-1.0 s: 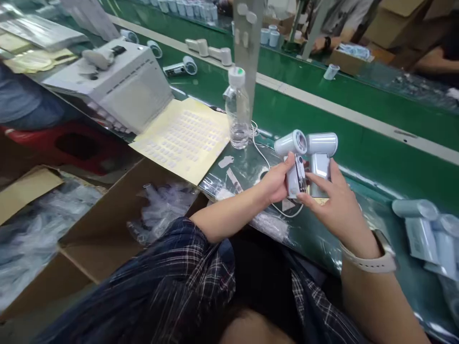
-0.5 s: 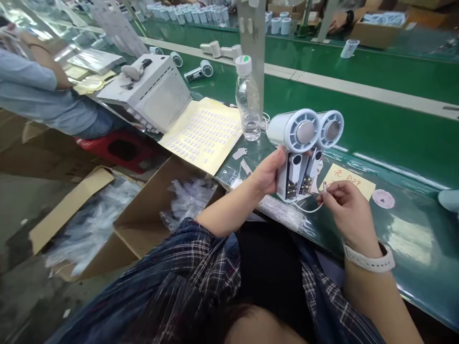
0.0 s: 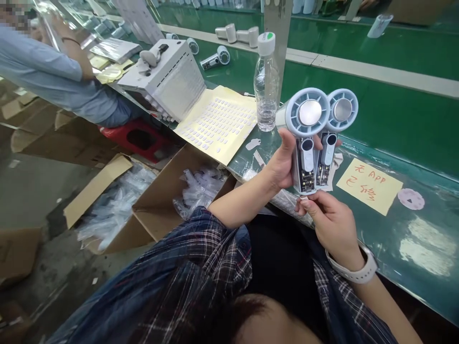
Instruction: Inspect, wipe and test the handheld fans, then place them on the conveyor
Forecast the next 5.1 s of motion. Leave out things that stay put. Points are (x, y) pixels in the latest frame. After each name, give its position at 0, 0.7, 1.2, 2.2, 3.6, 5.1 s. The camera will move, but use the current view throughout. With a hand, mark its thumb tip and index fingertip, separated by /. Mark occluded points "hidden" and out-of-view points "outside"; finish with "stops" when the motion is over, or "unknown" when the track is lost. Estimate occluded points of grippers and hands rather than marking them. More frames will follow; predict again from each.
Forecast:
light blue handheld fan: (305, 137) (302, 143) (296, 134) (342, 171) (337, 176) (328, 175)
light blue handheld fan: (336, 130) (331, 134) (334, 123) hidden hidden (346, 146)
white charging cable: (301, 201) (300, 203) (314, 200) (298, 142) stops
left hand: (280, 109)/(316, 144) (280, 130)/(315, 154) (252, 113)/(305, 146) (344, 168)/(345, 195) (345, 178)/(342, 194) (341, 198)/(329, 188)
right hand: (301, 197)/(301, 209) (305, 193)/(304, 211) (312, 193)/(307, 204) (326, 185)/(364, 194) (320, 193)/(351, 195) (326, 190)/(328, 201)

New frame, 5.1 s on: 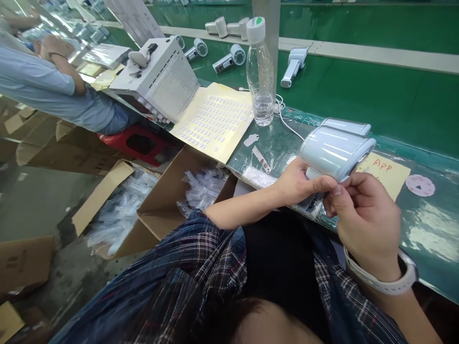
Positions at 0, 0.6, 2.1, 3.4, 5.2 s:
light blue handheld fan: (330, 164) (329, 166) (295, 152) (260, 148) (277, 155)
light blue handheld fan: (348, 131) (367, 151) (320, 153) (279, 136) (301, 134)
small dark flat card: hidden hidden hidden (281, 164) (296, 174)
left hand: (345, 186)/(332, 178) (325, 158)/(334, 185) (273, 136)/(299, 168) (230, 141)/(285, 153) (265, 166)/(290, 165)
right hand: (329, 180)/(332, 191) (336, 179)/(343, 194) unknown

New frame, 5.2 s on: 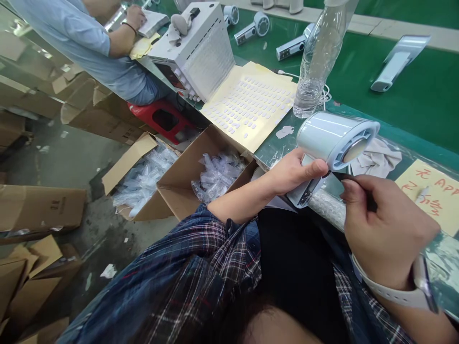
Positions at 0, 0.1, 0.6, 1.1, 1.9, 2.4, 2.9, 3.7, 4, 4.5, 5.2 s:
light blue handheld fan: (326, 153) (326, 153) (332, 157) (332, 163) (337, 167) (332, 166) (312, 155) (321, 159) (320, 160) (292, 148) (241, 134)
light blue handheld fan: (369, 132) (368, 128) (376, 134) (376, 157) (381, 171) (373, 169) (355, 151) (368, 155) (365, 153) (325, 150) (268, 125)
small dark flat card: (346, 179) (347, 178) (340, 187) (339, 208) (342, 210) (345, 209) (331, 201) (332, 202) (328, 194) (369, 177) hidden
left hand: (319, 163)/(332, 167) (319, 164)/(332, 162) (324, 171)/(336, 171) (322, 159)/(337, 183) (319, 142)/(350, 184) (308, 146)/(335, 189) (296, 138)/(327, 171) (310, 154)/(331, 188) (318, 157)/(322, 179) (296, 151)/(300, 167) (242, 129)/(266, 140)
right hand: (348, 181)/(340, 185) (345, 183)/(340, 185) (342, 193)/(332, 192) (336, 187)/(328, 194) (337, 189)/(329, 198) (337, 193)/(331, 197) (325, 178)/(321, 181) (329, 183)/(322, 189) (329, 184)/(320, 186) (360, 153)/(351, 155) (269, 127)/(274, 138)

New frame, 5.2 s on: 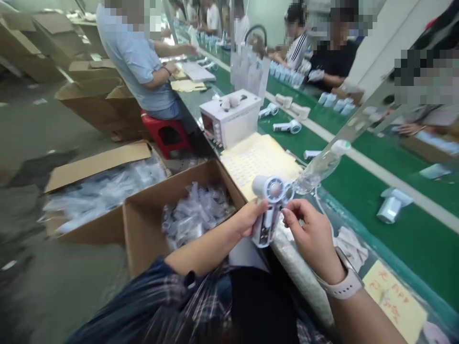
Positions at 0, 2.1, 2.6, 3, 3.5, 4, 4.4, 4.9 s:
light blue handheld fan: (267, 206) (450, 266) outside (442, 182) stops
light blue handheld fan: (284, 200) (421, 219) (396, 261) (369, 244) (366, 231) (375, 238) (353, 230) (356, 245)
light blue handheld fan: (393, 204) (393, 204) (393, 204) (393, 204) (425, 247) outside (451, 287) (454, 300)
white charging cable: (318, 203) (318, 203) (372, 294) (354, 277) (362, 296) (344, 302) (353, 293) (359, 327)
left hand: (266, 199)/(276, 207) (401, 249)/(395, 251) (408, 271)/(364, 242) (387, 236)/(364, 238) (374, 214)/(375, 235) (368, 228)/(379, 246) (344, 226)/(358, 247) (345, 238)/(355, 243)

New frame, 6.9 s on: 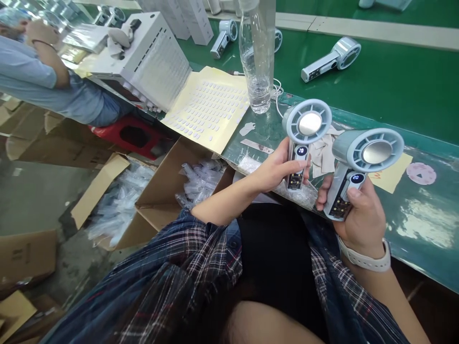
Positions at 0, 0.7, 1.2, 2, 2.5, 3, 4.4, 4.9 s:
light blue handheld fan: (305, 139) (310, 141) (274, 145) (295, 160) (275, 153) (292, 138) (330, 147) (342, 150)
light blue handheld fan: (359, 164) (356, 161) (304, 148) (309, 186) (313, 158) hidden (382, 163) (398, 174)
white wiping cloth: (324, 153) (324, 153) (324, 156) (333, 163) (357, 139) (334, 150) stops
left hand: (316, 164)/(305, 148) (316, 172)/(305, 154) (257, 135)/(284, 160) (275, 148)/(302, 179) (253, 143)/(290, 171) (308, 154)/(299, 142) (331, 149)/(334, 171) (326, 179)/(326, 148)
right hand: (343, 183)/(339, 176) (343, 180)/(335, 173) (316, 148)/(313, 150) (314, 169)/(317, 141) (349, 130)/(388, 96) unknown

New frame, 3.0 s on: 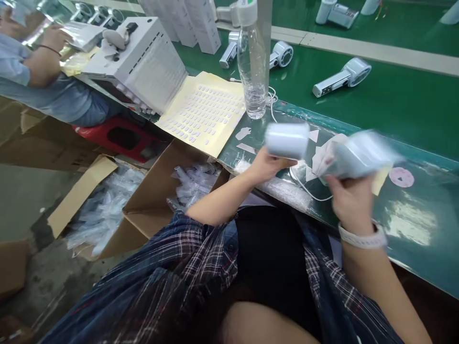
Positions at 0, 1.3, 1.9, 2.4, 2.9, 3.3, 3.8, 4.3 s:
light blue handheld fan: (287, 143) (323, 152) (333, 156) (328, 161) (322, 186) (310, 205) (120, 154) (308, 130)
light blue handheld fan: hidden (369, 169) (381, 179) (373, 176) (379, 202) (363, 221) (402, 205) (445, 186)
left hand: (302, 159)/(294, 147) (324, 154)/(327, 174) (320, 182)/(319, 153) (317, 183)/(306, 162) (314, 188)/(327, 181) (312, 198)/(330, 196) (262, 106)/(262, 108) (330, 143)/(315, 124)

